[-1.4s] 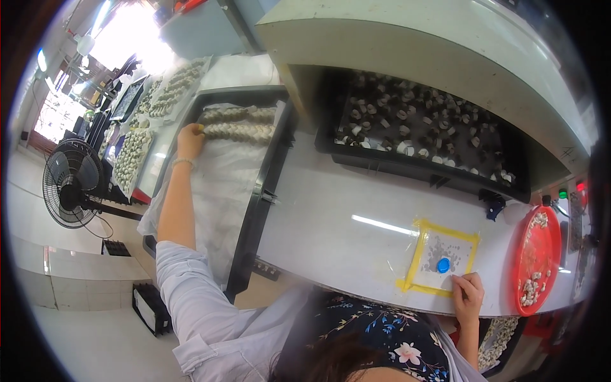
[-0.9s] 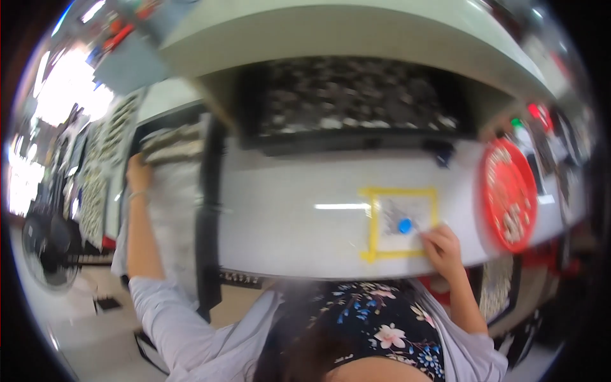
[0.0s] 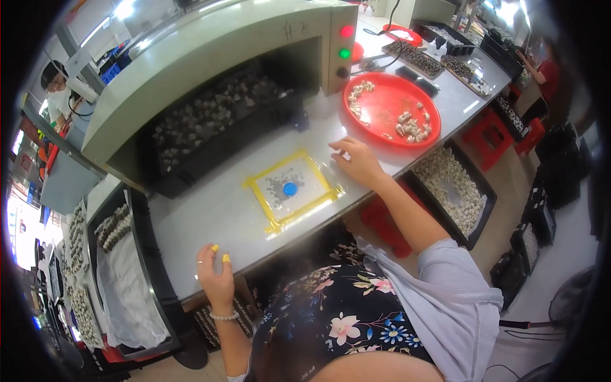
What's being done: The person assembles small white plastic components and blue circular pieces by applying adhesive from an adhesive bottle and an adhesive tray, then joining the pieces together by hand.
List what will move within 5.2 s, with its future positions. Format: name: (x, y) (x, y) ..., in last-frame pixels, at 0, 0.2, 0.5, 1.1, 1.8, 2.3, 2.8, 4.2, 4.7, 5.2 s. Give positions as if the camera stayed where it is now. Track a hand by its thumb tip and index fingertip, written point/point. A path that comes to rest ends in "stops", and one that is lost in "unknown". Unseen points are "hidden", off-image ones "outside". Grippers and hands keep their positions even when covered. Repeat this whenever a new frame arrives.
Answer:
dark blue flower-shaped piece: (300, 120) (300, 120) (305, 121) (272, 173) (287, 187) (290, 189) (285, 187) stops
translucent white adhesive bottle: (323, 104) (323, 104) (323, 104) (323, 104) (323, 104) (323, 104) (324, 107) (292, 174) stops
left hand: (224, 259)/(216, 250) (231, 254)/(224, 246) (225, 251)/(222, 245) (270, 179)/(270, 172) (281, 193)/(284, 185) (282, 193)/(288, 187) (273, 192)/(272, 176) (246, 245)/(242, 238) stops
right hand: (336, 156)/(333, 147) (306, 128)/(305, 119) (310, 125)/(310, 119) (285, 172)/(277, 163) (302, 186)/(296, 183) (328, 133)/(327, 121) (328, 114)/(338, 95) (296, 185)/(294, 173) stops

